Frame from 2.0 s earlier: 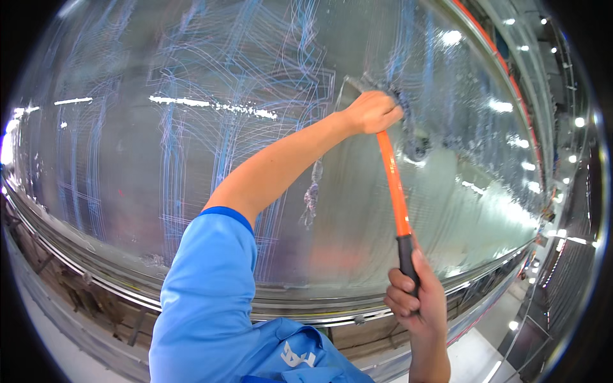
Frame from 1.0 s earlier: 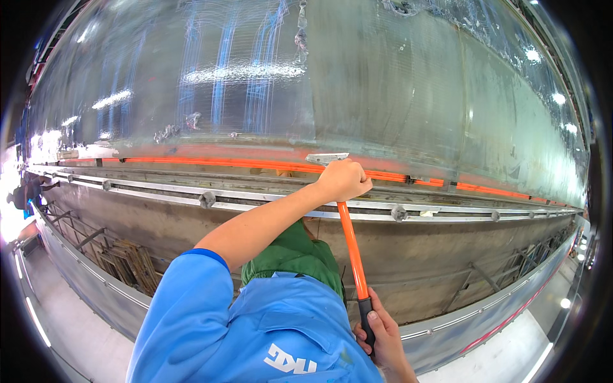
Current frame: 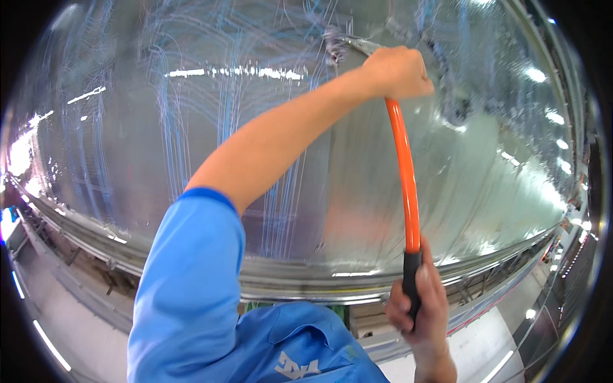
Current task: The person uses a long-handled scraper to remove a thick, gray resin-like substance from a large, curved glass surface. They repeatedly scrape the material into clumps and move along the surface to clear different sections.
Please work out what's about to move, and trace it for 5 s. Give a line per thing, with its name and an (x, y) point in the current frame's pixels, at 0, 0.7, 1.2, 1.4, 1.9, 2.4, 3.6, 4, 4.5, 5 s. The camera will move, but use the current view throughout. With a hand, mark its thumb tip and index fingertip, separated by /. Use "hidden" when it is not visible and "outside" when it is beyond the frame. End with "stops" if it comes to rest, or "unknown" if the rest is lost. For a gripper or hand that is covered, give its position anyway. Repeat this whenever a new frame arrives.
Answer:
long orange-handled scraper: (407, 177) (356, 327) (344, 332) (347, 324) (364, 241) (407, 165) (339, 330) (344, 292) (386, 161) (350, 300)
left hand: (425, 87)/(400, 87) (387, 281)/(363, 283) (363, 281)/(344, 287) (368, 268)/(346, 275) (394, 160)/(363, 173) (415, 87)/(406, 88) (358, 273)/(338, 280) (367, 218)/(339, 232) (409, 54)/(379, 63) (381, 234)/(360, 241)
right hand: (428, 270)/(414, 237) (360, 368)/(364, 349) (349, 374)/(352, 354) (352, 370)/(354, 349) (373, 337)/(374, 305) (415, 273)/(402, 243) (346, 376)/(348, 355) (356, 363)/(356, 336) (406, 258)/(393, 220) (356, 356)/(357, 334)

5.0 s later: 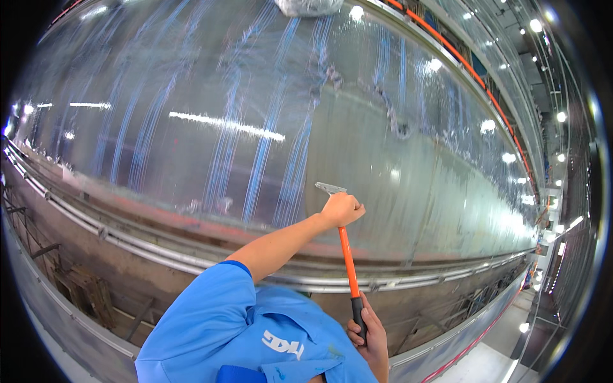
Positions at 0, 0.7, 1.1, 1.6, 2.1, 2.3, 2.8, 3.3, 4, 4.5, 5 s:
long orange-handled scraper: (348, 260) (333, 311) (335, 257) (352, 133) (342, 255) (333, 296) (326, 307) (332, 228) (343, 210) (321, 314) (321, 281)
left hand: (361, 207)/(346, 216) (341, 255)/(325, 265) (343, 204)/(326, 216) (359, 93)/(346, 103) (354, 206)/(340, 213) (348, 249)/(332, 256) (337, 253)/(319, 262) (341, 183)/(322, 192) (357, 159)/(343, 167) (332, 263)/(318, 272) (329, 228)/(312, 239)
right hand: (367, 310)/(360, 295) (350, 352)/(345, 338) (359, 306)/(349, 298) (377, 159)/(363, 160) (357, 304)/(349, 291) (349, 343)/(342, 330) (343, 351)/(338, 339) (357, 281)/(348, 278) (359, 255)/(350, 246) (338, 356)/(333, 343) (344, 328)/(337, 318)

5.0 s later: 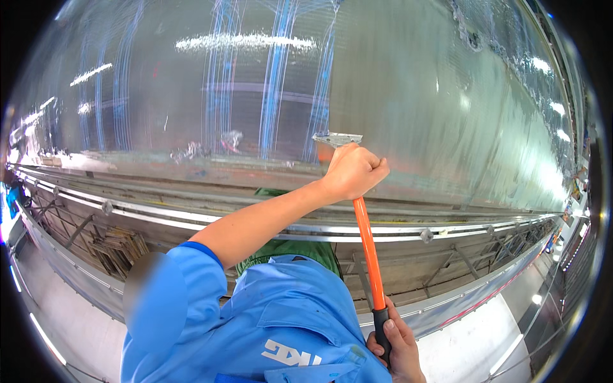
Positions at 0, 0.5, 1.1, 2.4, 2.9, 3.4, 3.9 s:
long orange-handled scraper: (369, 244) (388, 67) (384, 202) (359, 143) (371, 33) (357, 214) (370, 94)
left hand: (382, 164)/(359, 179) (398, 15)/(372, 25) (406, 127)/(384, 133) (376, 71)/(347, 85) outside (377, 134)/(354, 144) (375, 26)/(347, 39)
right hand: (390, 318)/(383, 293) (439, 157)/(409, 161) (395, 272)/(385, 248) (400, 260)/(381, 240) (402, 55)/(380, 54) (373, 284)/(366, 257) (435, 180)/(399, 166)

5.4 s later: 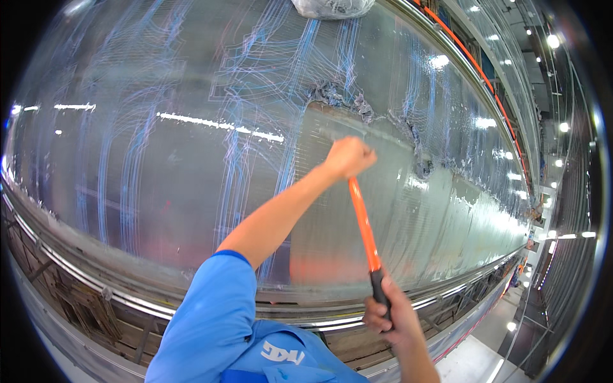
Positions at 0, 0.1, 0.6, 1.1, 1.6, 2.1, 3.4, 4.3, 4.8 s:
long orange-handled scraper: (364, 222) (355, 263) (365, 202) (340, 298) (373, 334) (416, 278) (432, 228) (430, 238) (481, 237)
left hand: (375, 154)/(356, 163) (369, 199)/(350, 209) (366, 127)/(349, 141) (361, 234)/(341, 240) (367, 313)/(374, 311) (419, 245)/(414, 250) (423, 190)/(418, 195) (430, 202)/(438, 198) (367, 290)/(380, 278)
right hand: (392, 278)/(374, 264) (382, 316)/(365, 299) (397, 254)/(378, 245) (350, 342)/(344, 323) (377, 366)/(374, 353) (425, 312)/(417, 299) (441, 282)/(442, 272) (427, 284)/(420, 276) (470, 261)/(462, 257)

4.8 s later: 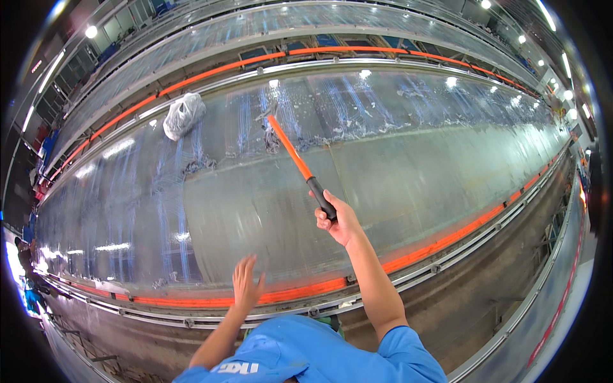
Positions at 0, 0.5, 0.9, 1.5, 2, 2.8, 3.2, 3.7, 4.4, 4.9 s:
long orange-handled scraper: (300, 163) (255, 180) (233, 271) (182, 286) (135, 304) (100, 307) (119, 281) (122, 287) (114, 299) (145, 315)
left hand: (262, 277)/(253, 257) (249, 345)/(244, 337) (230, 336)/(228, 334) (199, 346)/(200, 344) (185, 347)/(184, 346) (168, 358)/(169, 363) (168, 356)/(170, 359) (153, 337)/(155, 338) (156, 349)/(158, 351) (141, 331)/(142, 331)
right hand: (328, 192)/(312, 196) (280, 218)/(271, 226) (268, 310)/(270, 312) (201, 337)/(201, 332) (162, 342)/(164, 339) (123, 328)/(126, 327) (137, 310)/(140, 306) (134, 312)/(140, 316) (126, 329)/(129, 329) (153, 352)/(157, 342)

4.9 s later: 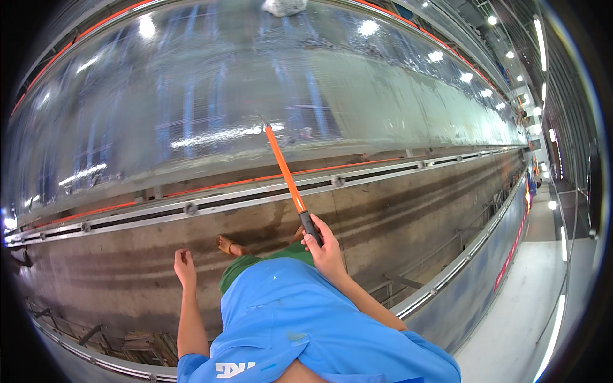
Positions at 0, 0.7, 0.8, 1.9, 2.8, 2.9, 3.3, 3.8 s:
long orange-handled scraper: (289, 180) (392, 152) (397, 140) (448, 172) (429, 85) (431, 89) (444, 135) (450, 146)
left hand: (186, 252)/(186, 252) (340, 214)/(340, 210) (347, 209)/(347, 206) (380, 161)/(376, 152) (382, 169)/(379, 158) (382, 167)/(379, 156) (415, 148)/(413, 137) (436, 149)/(433, 149)
right hand: (307, 237)/(310, 218) (410, 197)/(412, 187) (414, 187)/(418, 174) (471, 198)/(468, 189) (445, 98)/(440, 96) (447, 104)/(442, 102) (469, 156)/(464, 150) (474, 146)/(468, 143)

